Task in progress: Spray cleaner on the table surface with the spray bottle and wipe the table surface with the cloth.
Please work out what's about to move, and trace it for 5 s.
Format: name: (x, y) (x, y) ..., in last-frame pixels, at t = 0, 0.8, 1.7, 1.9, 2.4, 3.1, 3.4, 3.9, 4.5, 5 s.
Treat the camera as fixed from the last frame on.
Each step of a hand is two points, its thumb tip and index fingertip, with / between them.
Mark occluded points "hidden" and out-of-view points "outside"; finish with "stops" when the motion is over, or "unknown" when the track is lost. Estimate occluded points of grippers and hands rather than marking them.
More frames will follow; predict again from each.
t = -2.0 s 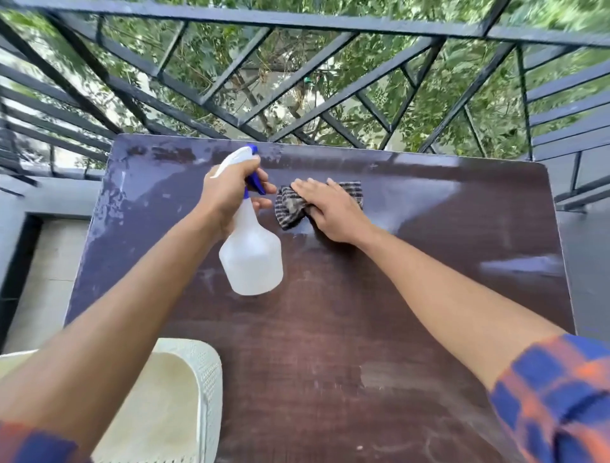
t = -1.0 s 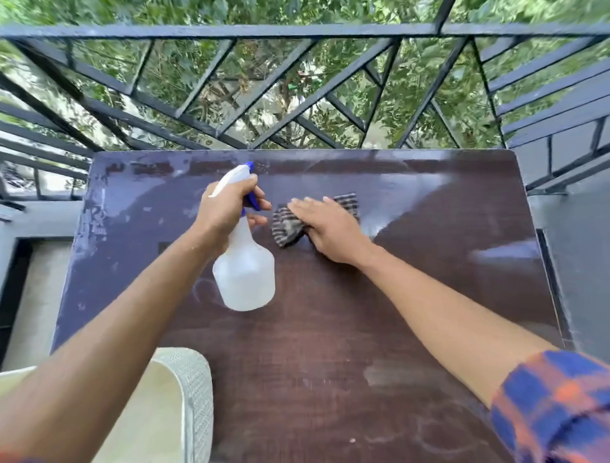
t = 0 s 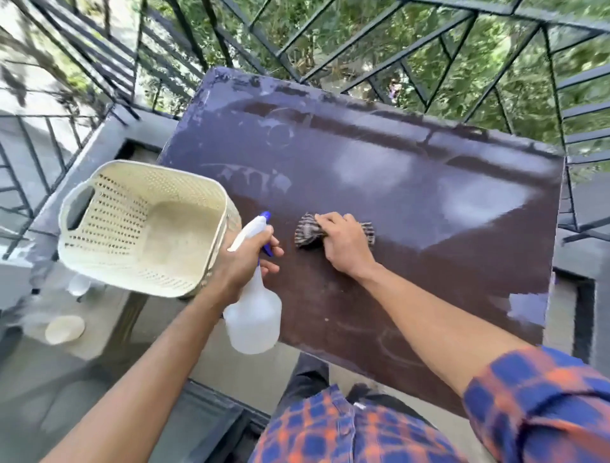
white spray bottle with blue nozzle: (253, 301) (242, 407) (326, 425) (352, 433) outside outside outside outside outside outside
dark checked cloth: (322, 231) (361, 260) (462, 326) (495, 368) (579, 412) (555, 433) (506, 410) (418, 393) (380, 386) (429, 404)
left hand: (270, 229)/(275, 245) (257, 323)/(260, 346) (357, 344)/(356, 370) (390, 356)/(387, 380) (503, 404)/(498, 431) (453, 428)/(446, 458) (378, 400)/(365, 393) (276, 394)/(278, 413) (254, 396)/(262, 420) (345, 422)/(337, 450)
right hand: (331, 236)/(319, 217) (357, 251)/(346, 237) (462, 315)/(459, 291) (497, 357)/(500, 331) (583, 399)/(582, 375) (557, 421)/(560, 395) (506, 399)/(507, 372) (416, 387)/(413, 356) (376, 383)/(371, 351) (425, 397)/(423, 367)

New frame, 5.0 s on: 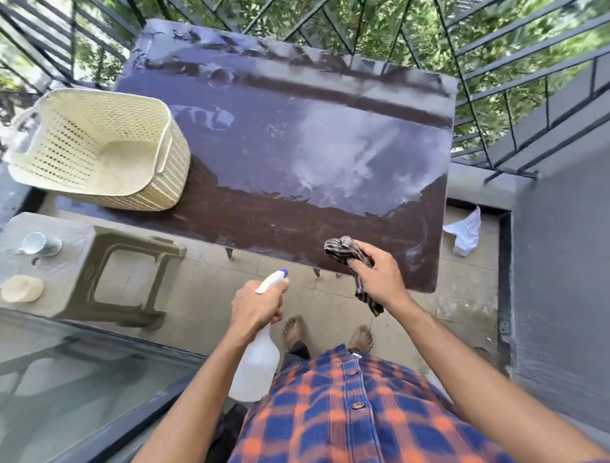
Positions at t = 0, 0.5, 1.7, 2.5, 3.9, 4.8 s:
white spray bottle with blue nozzle: (257, 350) (319, 341) (346, 310) (329, 295) (260, 284) (216, 280)
dark checked cloth: (354, 266) (418, 277) (409, 226) (396, 177) (359, 173) (270, 244)
left hand: (285, 281)/(281, 306) (364, 287)/(357, 305) (349, 248)/(355, 266) (329, 232)/(335, 248) (262, 223)/(271, 240) (212, 219)/(222, 231)
right hand: (349, 261)/(347, 241) (416, 271)/(417, 250) (428, 234)/(414, 215) (397, 185)/(398, 163) (360, 179)/(367, 158) (278, 247)/(260, 231)

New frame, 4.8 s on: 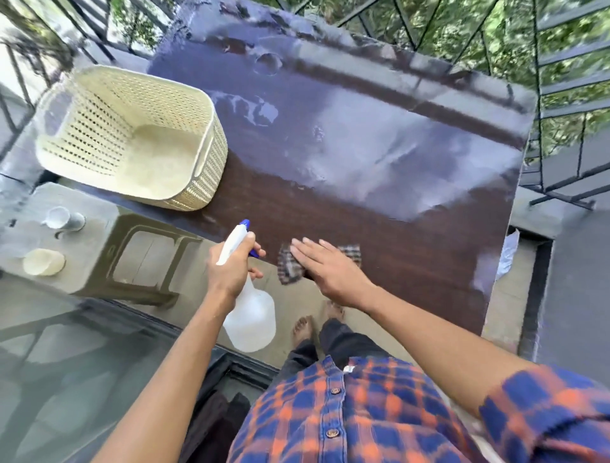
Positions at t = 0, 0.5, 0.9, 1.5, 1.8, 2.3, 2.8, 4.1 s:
white spray bottle with blue nozzle: (248, 304) (243, 313) (233, 305) (216, 278) (215, 264) (242, 203) (272, 181) (295, 217)
dark checked cloth: (305, 263) (277, 209) (317, 168) (273, 163) (298, 234) (284, 147) (361, 133) (449, 277)
left hand: (249, 235)/(260, 249) (223, 246)/(239, 257) (220, 237)/(234, 250) (228, 211)/(238, 226) (235, 192)/(241, 214) (254, 132)/(263, 151) (287, 122)/(291, 135) (339, 168)/(337, 184)
right hand: (313, 267)/(296, 247) (287, 216)/(271, 194) (325, 177)/(317, 152) (283, 177)/(278, 155) (263, 247)/(251, 237) (275, 155)/(263, 131) (358, 142)/(375, 120) (435, 289)/(466, 286)

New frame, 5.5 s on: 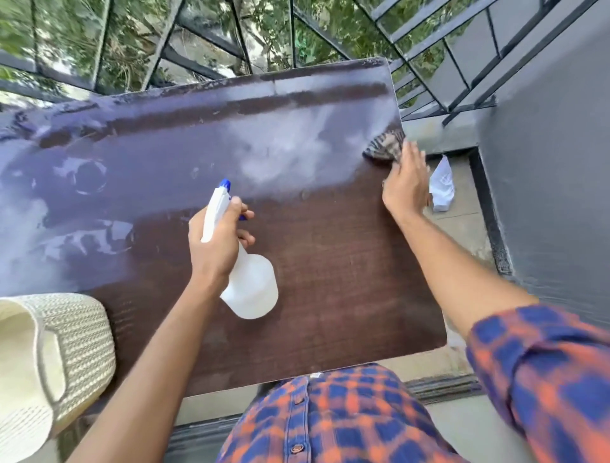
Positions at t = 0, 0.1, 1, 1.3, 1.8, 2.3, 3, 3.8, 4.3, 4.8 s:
white spray bottle with blue nozzle: (246, 270) (242, 271) outside outside (78, 457) (75, 258) (92, 199) (136, 197) (163, 172) (193, 143)
dark checked cloth: (389, 151) (369, 134) (164, 279) (212, 351) (206, 317) (145, 172) (209, 86) (205, 124) (312, 75) (370, 76)
left hand: (235, 200)/(245, 214) (228, 201)/(239, 214) (92, 402)/(118, 400) outside/(97, 458) (37, 383)/(62, 384) (29, 184)/(49, 191) (57, 125)/(69, 133) (111, 123)/(119, 132) (142, 96)/(153, 103) (184, 66)/(193, 77)
right hand: (399, 167)/(410, 141) (372, 146)/(384, 118) (176, 293)/(156, 268) (178, 393)/(163, 382) (160, 345)/(152, 321) (152, 182)/(129, 164) (228, 100)/(215, 62) (225, 137)/(207, 108) (320, 81)/(321, 57) (384, 87)/(389, 61)

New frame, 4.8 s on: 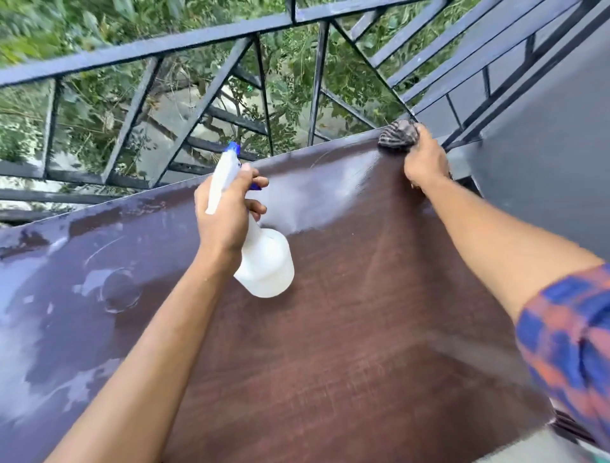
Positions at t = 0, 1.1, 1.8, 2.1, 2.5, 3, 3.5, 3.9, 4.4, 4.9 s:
white spray bottle with blue nozzle: (260, 247) (305, 338) (290, 419) (271, 440) outside outside (282, 422) (209, 426) outside outside
dark checked cloth: (400, 139) (442, 309) (383, 365) (365, 227) (344, 392) (314, 293) (361, 377) (343, 409) (168, 439) (184, 405)
left hand: (245, 169)/(256, 179) (351, 303)/(362, 315) (316, 414)/(332, 425) (279, 447)/(293, 451) outside outside outside outside outside outside
right hand: (418, 149)/(417, 124) (506, 363)/(501, 329) (451, 420)/(426, 393) (395, 277)/(401, 244) (389, 451)/(362, 438) (356, 355)/(337, 327) outside/(392, 457) outside outside outside

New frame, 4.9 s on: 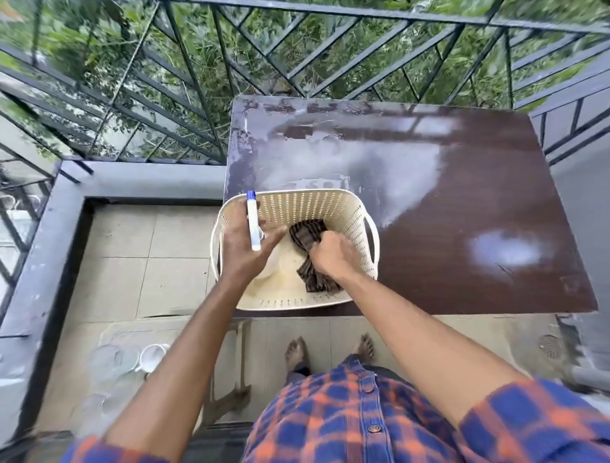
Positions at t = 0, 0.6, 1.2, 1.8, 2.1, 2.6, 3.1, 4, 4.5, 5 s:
white spray bottle with blue nozzle: (261, 246) (517, 241) (517, 241) (517, 241) (517, 241) (517, 241) (556, 244) (588, 196) (380, 190) (251, 172)
dark checked cloth: (313, 254) (550, 256) (550, 256) (550, 256) (550, 256) (550, 256) (543, 265) outside (489, 175) (362, 161)
cream perforated plastic basket: (294, 250) (294, 250) (354, 220) (543, 238) (539, 251) (530, 250) stops
left hand: (286, 227)/(261, 208) (235, 268)/(210, 239) (282, 241)/(281, 235) (501, 245)/(492, 248) (509, 258)/(503, 256) (546, 248)/(532, 211) (591, 253)/(570, 222) outside (381, 105)/(394, 124) (254, 100)/(257, 118)
right hand: (317, 245)/(323, 249) (361, 228)/(376, 204) (428, 213)/(428, 210) outside outside (606, 235)/(606, 221) (528, 254)/(546, 235) (606, 210)/(602, 193) (479, 169)/(474, 153) (356, 152)/(354, 142)

